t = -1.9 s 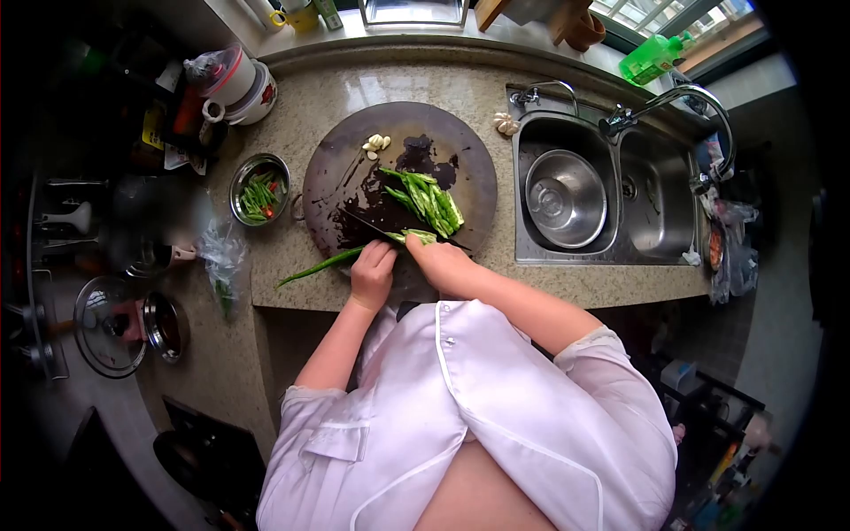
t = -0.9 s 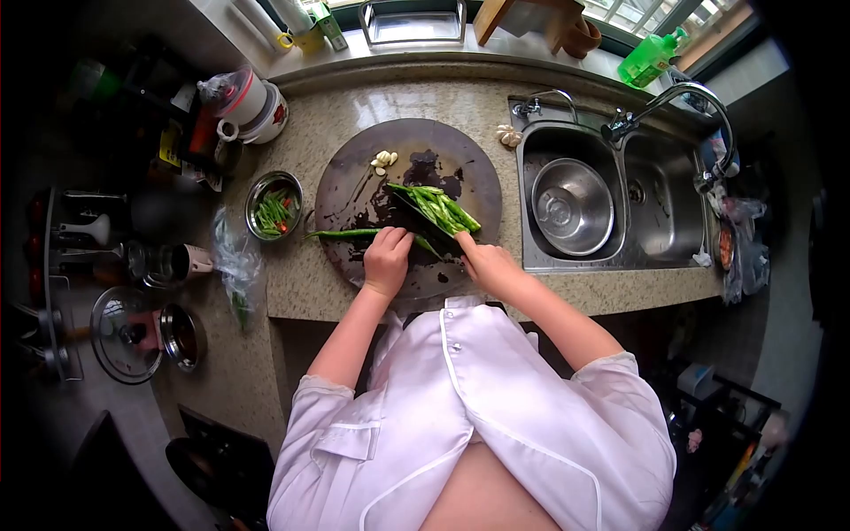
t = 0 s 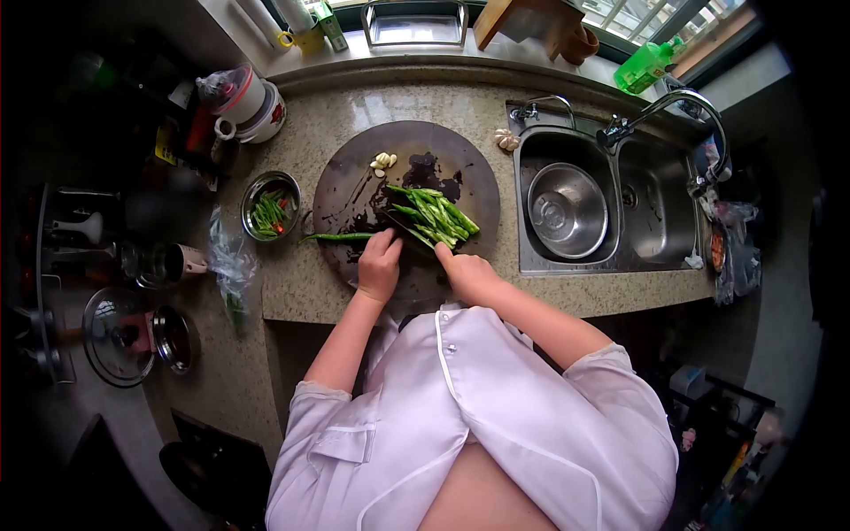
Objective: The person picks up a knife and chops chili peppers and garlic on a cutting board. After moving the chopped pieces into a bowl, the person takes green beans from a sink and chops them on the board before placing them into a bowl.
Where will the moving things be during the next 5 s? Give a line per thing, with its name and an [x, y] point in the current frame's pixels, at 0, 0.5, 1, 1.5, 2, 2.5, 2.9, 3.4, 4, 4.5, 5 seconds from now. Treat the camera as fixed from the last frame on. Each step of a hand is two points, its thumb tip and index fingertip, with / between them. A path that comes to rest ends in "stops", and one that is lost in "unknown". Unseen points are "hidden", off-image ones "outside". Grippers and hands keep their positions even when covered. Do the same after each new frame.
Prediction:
black kitchen knife: [416, 235] [419, 248] [401, 233] [421, 248] [386, 236] [387, 238] [401, 236] [361, 224] [408, 244] [371, 229] [402, 245]
long green chili pepper: [356, 236] [352, 242] [338, 241] [357, 239] [350, 239] [348, 239] [343, 239] [339, 236] [356, 240] stops
left hand: [395, 250]/[400, 240] [389, 255]/[393, 248] [375, 252]/[380, 241] [393, 257]/[399, 247] [392, 256]/[397, 250] [392, 255]/[391, 252] [380, 252]/[384, 245] [379, 253]/[382, 247] [386, 255]/[391, 247] [385, 253]/[388, 249] [380, 255]/[384, 248]
right hand: [452, 273]/[446, 257] [463, 288]/[452, 271] [441, 269]/[435, 254] [470, 278]/[462, 263] [424, 260]/[419, 249] [426, 263]/[419, 249] [445, 270]/[439, 253] [399, 252]/[394, 239] [455, 276]/[450, 261] [412, 254]/[404, 241] [450, 277]/[445, 260]

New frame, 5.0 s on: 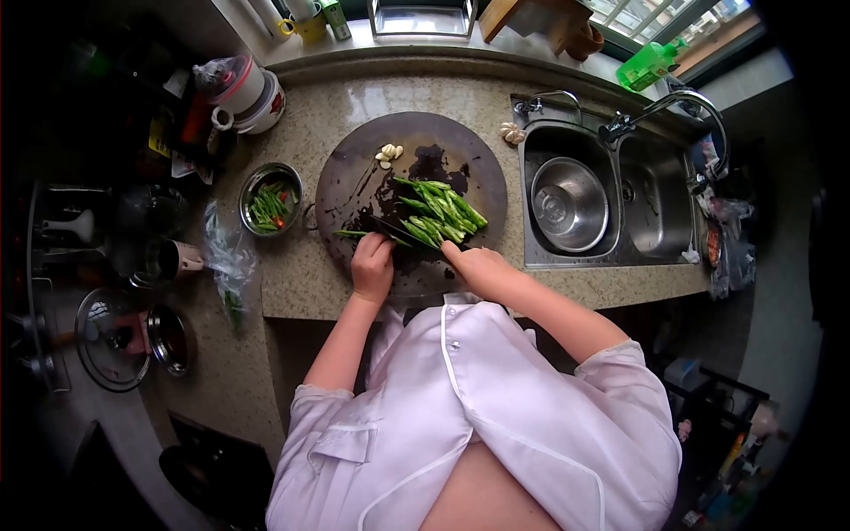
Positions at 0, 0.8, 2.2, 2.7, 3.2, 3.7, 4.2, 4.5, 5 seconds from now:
black kitchen knife: [412, 239] [395, 231] [402, 239] [366, 224] [397, 238] [379, 227] [382, 232] [389, 234] [376, 228]
long green chili pepper: [360, 234] [353, 231] [385, 243] [385, 243] [385, 243] hidden hidden hidden hidden
left hand: [387, 250]/[392, 242] [376, 247]/[379, 238] stops
right hand: [460, 271]/[455, 254] [442, 260]/[436, 248] [455, 271]/[451, 253] [408, 251]/[401, 237] [446, 268]/[443, 254] [421, 259]/[418, 247] [425, 263]/[424, 250] [435, 264]/[430, 253] [419, 258]/[416, 246]

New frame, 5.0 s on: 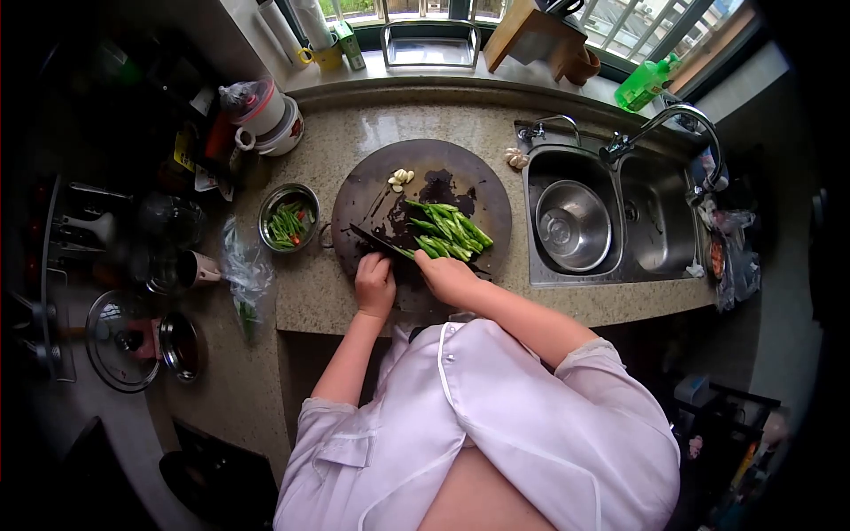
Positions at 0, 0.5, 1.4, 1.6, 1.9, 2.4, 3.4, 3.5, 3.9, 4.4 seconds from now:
black kitchen knife: [388, 246] [509, 234] [470, 233] [460, 225] [390, 224] [302, 226] [386, 204] [435, 196] [464, 198] [445, 239]
pile of sliced green chili peppers: [449, 231] [453, 231] [445, 205] [436, 201] [363, 201] [282, 214] stops
left hand: [387, 265]/[389, 259] [448, 249]/[427, 217] [466, 210]/[449, 195] [456, 206]/[438, 191] [380, 198]/[363, 189] [292, 201]/[288, 200] [264, 197]/[265, 195] [269, 195]/[268, 189] [418, 219]/[411, 188] [423, 223]/[418, 200]
right hand: [428, 275]/[426, 263] [516, 260]/[522, 242] [472, 266]/[470, 248] [461, 265]/[459, 241] [395, 259]/[394, 238] [298, 250]/[303, 239] [400, 241]/[399, 220] [444, 233]/[451, 211] [485, 233]/[486, 219] [454, 270]/[459, 244]

